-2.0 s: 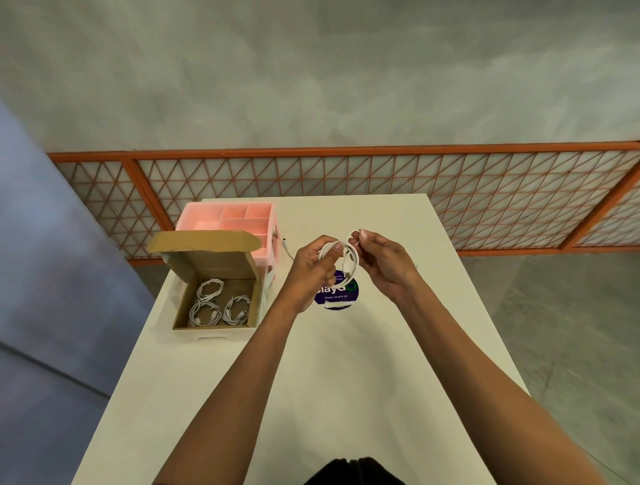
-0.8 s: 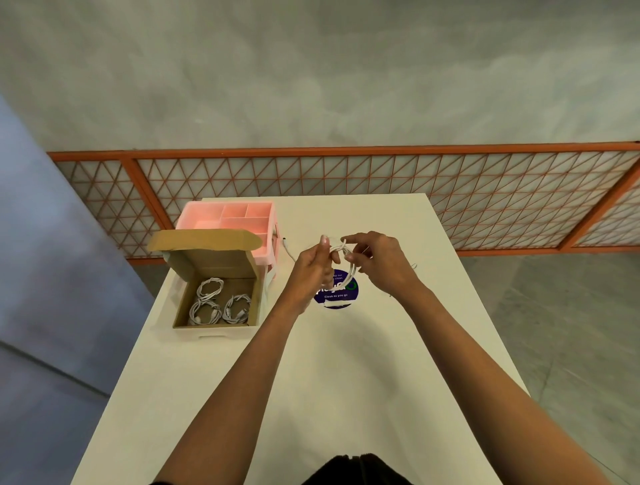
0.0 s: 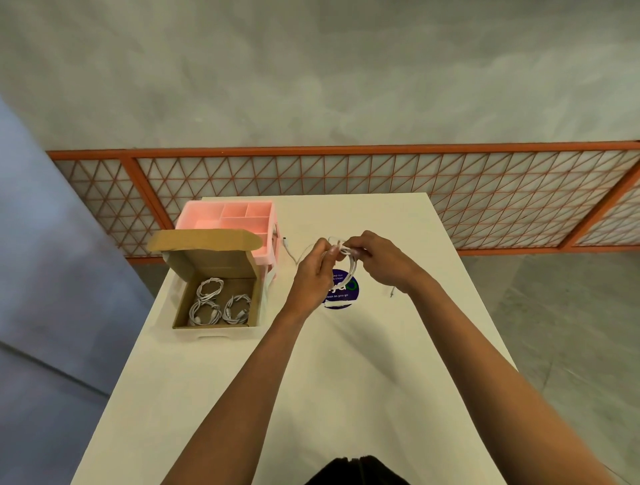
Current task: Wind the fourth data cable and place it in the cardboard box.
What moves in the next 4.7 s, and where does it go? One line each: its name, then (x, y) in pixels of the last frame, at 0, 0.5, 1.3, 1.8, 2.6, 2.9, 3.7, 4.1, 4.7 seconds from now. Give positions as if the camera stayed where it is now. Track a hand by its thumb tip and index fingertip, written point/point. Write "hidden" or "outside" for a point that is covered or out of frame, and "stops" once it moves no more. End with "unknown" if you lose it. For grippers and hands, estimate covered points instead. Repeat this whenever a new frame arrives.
white data cable: (345, 262) (341, 262) (339, 260) (341, 260) (341, 260) (337, 257) (339, 262) (334, 260) (330, 261)
left hand: (334, 246)/(338, 259) (331, 239)/(341, 258) (322, 238)/(326, 260) (328, 243)/(335, 262) (344, 240)/(349, 245) (341, 237)/(344, 242) (341, 239)/(343, 245) (332, 241)/(335, 244) (329, 241)/(332, 248)
right hand: (354, 246)/(340, 253) (358, 248)/(356, 247) (357, 240)/(346, 245) (365, 236)/(357, 243) (359, 237)/(350, 235) (354, 236)/(347, 231) (354, 237)/(346, 235) (352, 244)/(342, 241) (337, 251)/(343, 265)

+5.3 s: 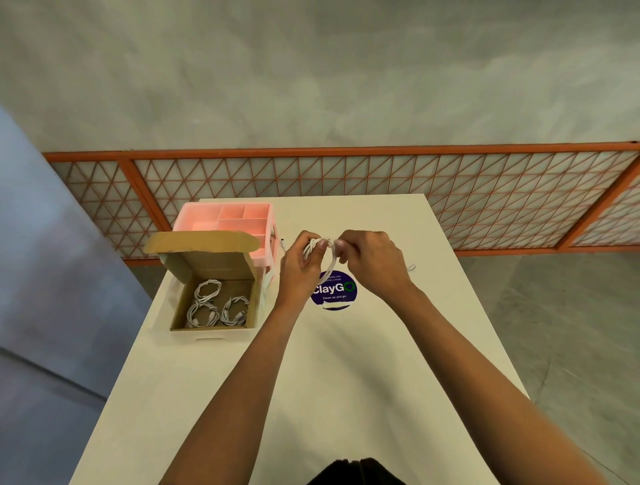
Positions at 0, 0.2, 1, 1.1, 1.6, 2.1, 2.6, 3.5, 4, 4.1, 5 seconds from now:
white data cable: (324, 259) (324, 261) (331, 270) (330, 271) (329, 269) (339, 255) (333, 260) (335, 274) (318, 278) (310, 281) (227, 294)
left hand: (325, 238)/(325, 247) (327, 239)/(331, 247) (341, 253)/(338, 246) (340, 253)/(334, 246) (340, 253)/(334, 243) (336, 261)/(335, 263) (327, 258)/(330, 259) (326, 273)/(330, 271) (307, 277)/(309, 279) (299, 281)/(301, 284) (213, 295)/(207, 292)
right hand: (341, 235)/(339, 251) (352, 232)/(344, 247) (354, 259)/(348, 257) (350, 258)/(341, 259) (337, 267)/(339, 264) (351, 253)/(352, 250) (341, 264)/(332, 267) (342, 282)/(340, 283) (328, 268)/(328, 271) (322, 271)/(322, 273) (238, 291)/(241, 289)

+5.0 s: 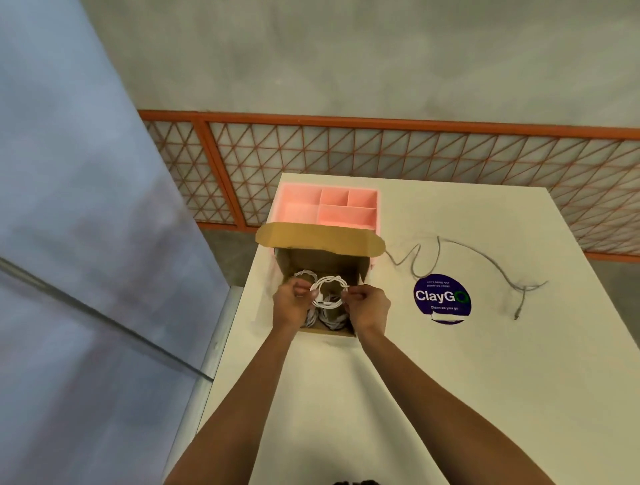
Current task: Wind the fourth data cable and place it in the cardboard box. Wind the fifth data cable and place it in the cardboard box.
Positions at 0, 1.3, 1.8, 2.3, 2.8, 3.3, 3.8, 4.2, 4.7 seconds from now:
white data cable: (462, 245) (462, 245) (462, 245) (462, 245) (467, 245) (454, 266) (480, 268) (526, 289) (428, 278)
left hand: (317, 292)/(311, 289) (324, 284)/(322, 286) (404, 290)/(398, 294) (405, 266)/(403, 251) (404, 250)/(410, 251) (436, 230)/(447, 247) (459, 242)/(475, 274) (468, 226)/(494, 224) (446, 235)/(476, 245)
right hand: (346, 292)/(347, 290) (345, 295)/(338, 288) (428, 294)/(417, 286) (445, 245)/(441, 242) (426, 237)/(420, 241) (463, 213)/(459, 221) (502, 211)/(497, 221) (482, 249)/(474, 269) (470, 307)/(474, 334)

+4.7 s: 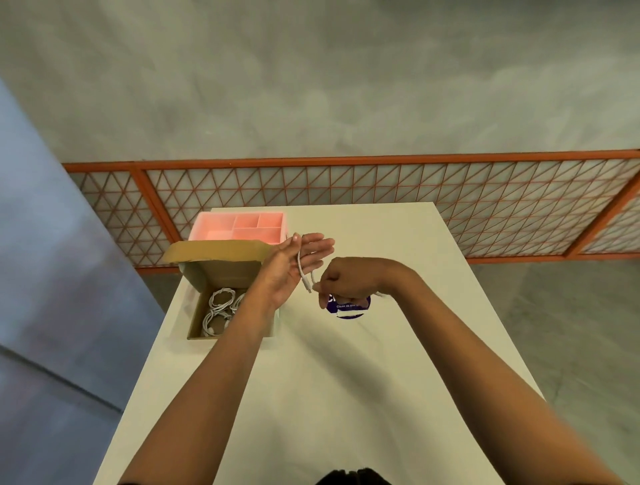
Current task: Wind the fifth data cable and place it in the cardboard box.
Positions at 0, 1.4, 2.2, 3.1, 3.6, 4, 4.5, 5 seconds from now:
white data cable: (305, 272) (354, 276) (355, 266) (319, 278) (322, 266) (336, 270) (334, 262) (336, 269)
left hand: (300, 232)/(324, 238) (317, 244)/(326, 259) (316, 243)/(316, 260) (297, 229)/(307, 216) (324, 250)/(342, 251) (330, 249)/(355, 262) (320, 243)/(319, 257) (321, 253)/(325, 264)
right hand: (314, 282)/(321, 302) (325, 225)/(340, 258) (334, 222)/(333, 230) (315, 279)/(323, 303) (320, 232)/(333, 251) (325, 227)/(335, 235) (332, 257)/(337, 269) (332, 229)/(333, 239)

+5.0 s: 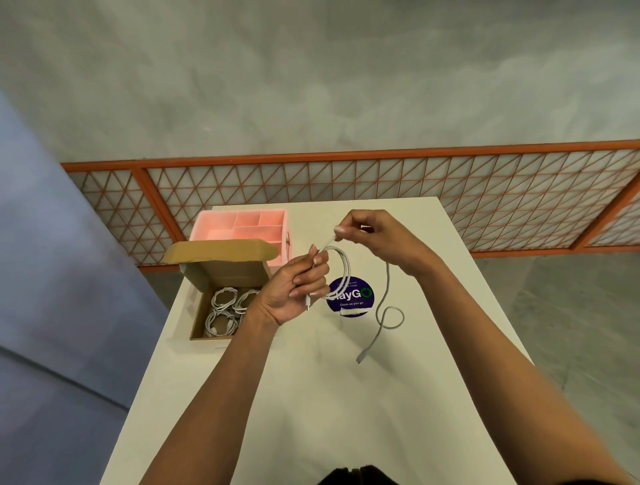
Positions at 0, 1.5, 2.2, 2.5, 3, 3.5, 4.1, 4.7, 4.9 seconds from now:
white data cable: (338, 268) (342, 260) (339, 261) (329, 254) (315, 262) (333, 282) (339, 279) stops
left hand: (322, 253)/(327, 265) (319, 241)/(319, 259) (326, 244)/(348, 247) (316, 239)/(335, 227) (310, 235)/(312, 218) (341, 264)/(358, 268) (328, 269)/(352, 266) (326, 269)/(341, 271) (328, 271)/(335, 275)
right hand: (333, 229)/(334, 238) (348, 242)/(345, 251) (362, 223)/(358, 235) (348, 263)/(344, 279) (332, 295)/(339, 316) (335, 253)/(355, 268) (362, 263)/(362, 258) (406, 195)/(390, 199) (408, 196)/(397, 186)

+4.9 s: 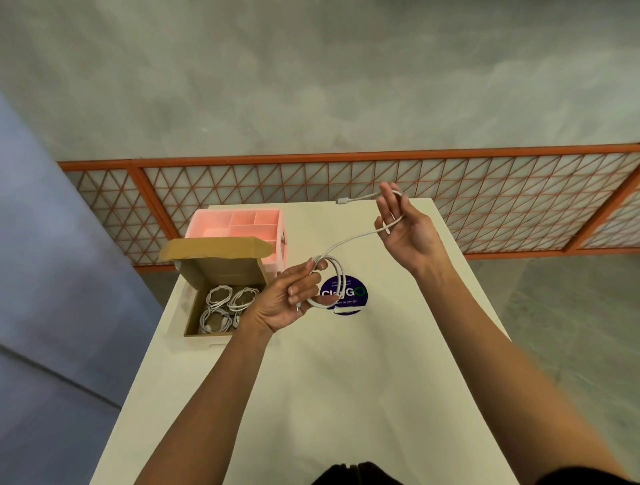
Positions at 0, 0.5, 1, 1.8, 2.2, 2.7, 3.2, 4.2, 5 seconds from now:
white data cable: (331, 277) (330, 268) (325, 266) (331, 270) (327, 261) (328, 261) (333, 274) (308, 247) (324, 259)
left hand: (320, 267)/(327, 270) (319, 256)/(334, 260) (313, 245)/(325, 254) (322, 253)/(323, 266) (317, 244)/(323, 256) (319, 245)/(321, 260) (325, 256)/(325, 273) (295, 235)/(308, 238) (316, 246)/(317, 256)
right hand: (399, 194)/(388, 185) (350, 221)/(343, 235) (336, 259)/(324, 259) (334, 224)/(331, 233) (338, 253)/(329, 257) (335, 247)/(338, 260) (338, 216)/(335, 229) (357, 251)/(350, 262) (366, 211)/(353, 221)

